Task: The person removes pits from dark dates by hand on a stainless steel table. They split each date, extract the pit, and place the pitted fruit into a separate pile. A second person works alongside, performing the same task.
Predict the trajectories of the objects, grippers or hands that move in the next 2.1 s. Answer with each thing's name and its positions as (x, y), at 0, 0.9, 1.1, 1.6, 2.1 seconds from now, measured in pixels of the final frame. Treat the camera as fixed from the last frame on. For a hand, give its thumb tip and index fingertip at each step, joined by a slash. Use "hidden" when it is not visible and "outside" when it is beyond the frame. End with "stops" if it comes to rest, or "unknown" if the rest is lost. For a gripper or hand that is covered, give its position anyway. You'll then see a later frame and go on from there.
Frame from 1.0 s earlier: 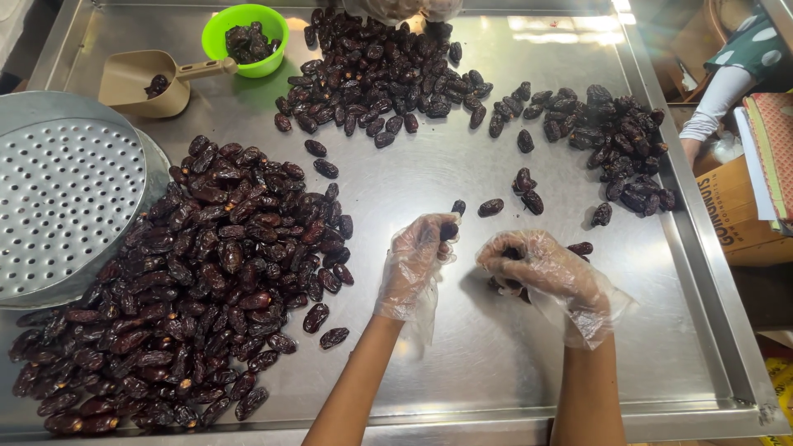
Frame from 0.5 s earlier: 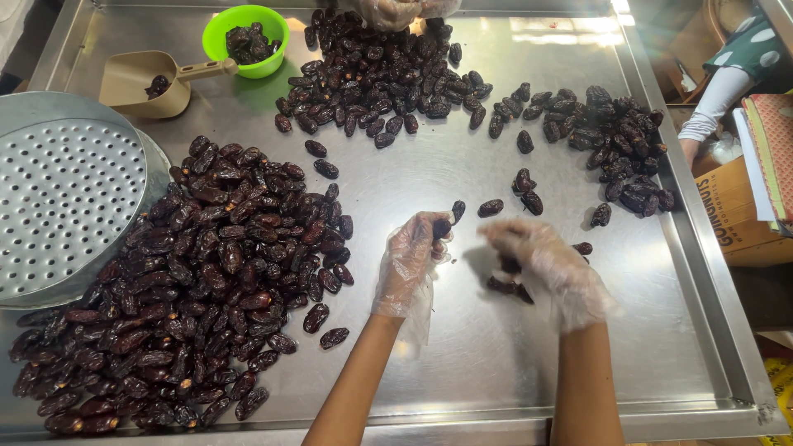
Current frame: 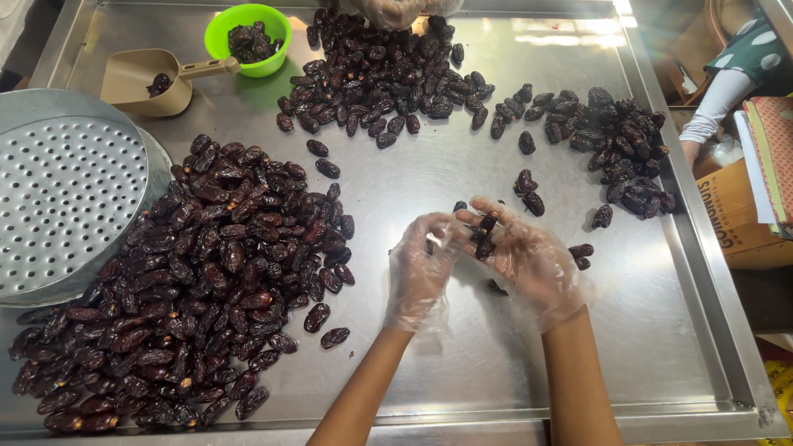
handful of dark dates: (481, 238) (458, 254) (456, 257) hidden hidden
single dark date: (496, 287) (496, 287) (496, 287) (493, 286) (476, 277)
left hand: (478, 233)/(467, 232) (454, 229)/(467, 234) (447, 222)/(467, 232) (301, 190)/(289, 187) (357, 197)/(343, 186)
right hand: (494, 234)/(484, 219) (463, 256)/(472, 218) (473, 251)/(466, 227) (497, 290)/(502, 269) (479, 280)/(477, 258)

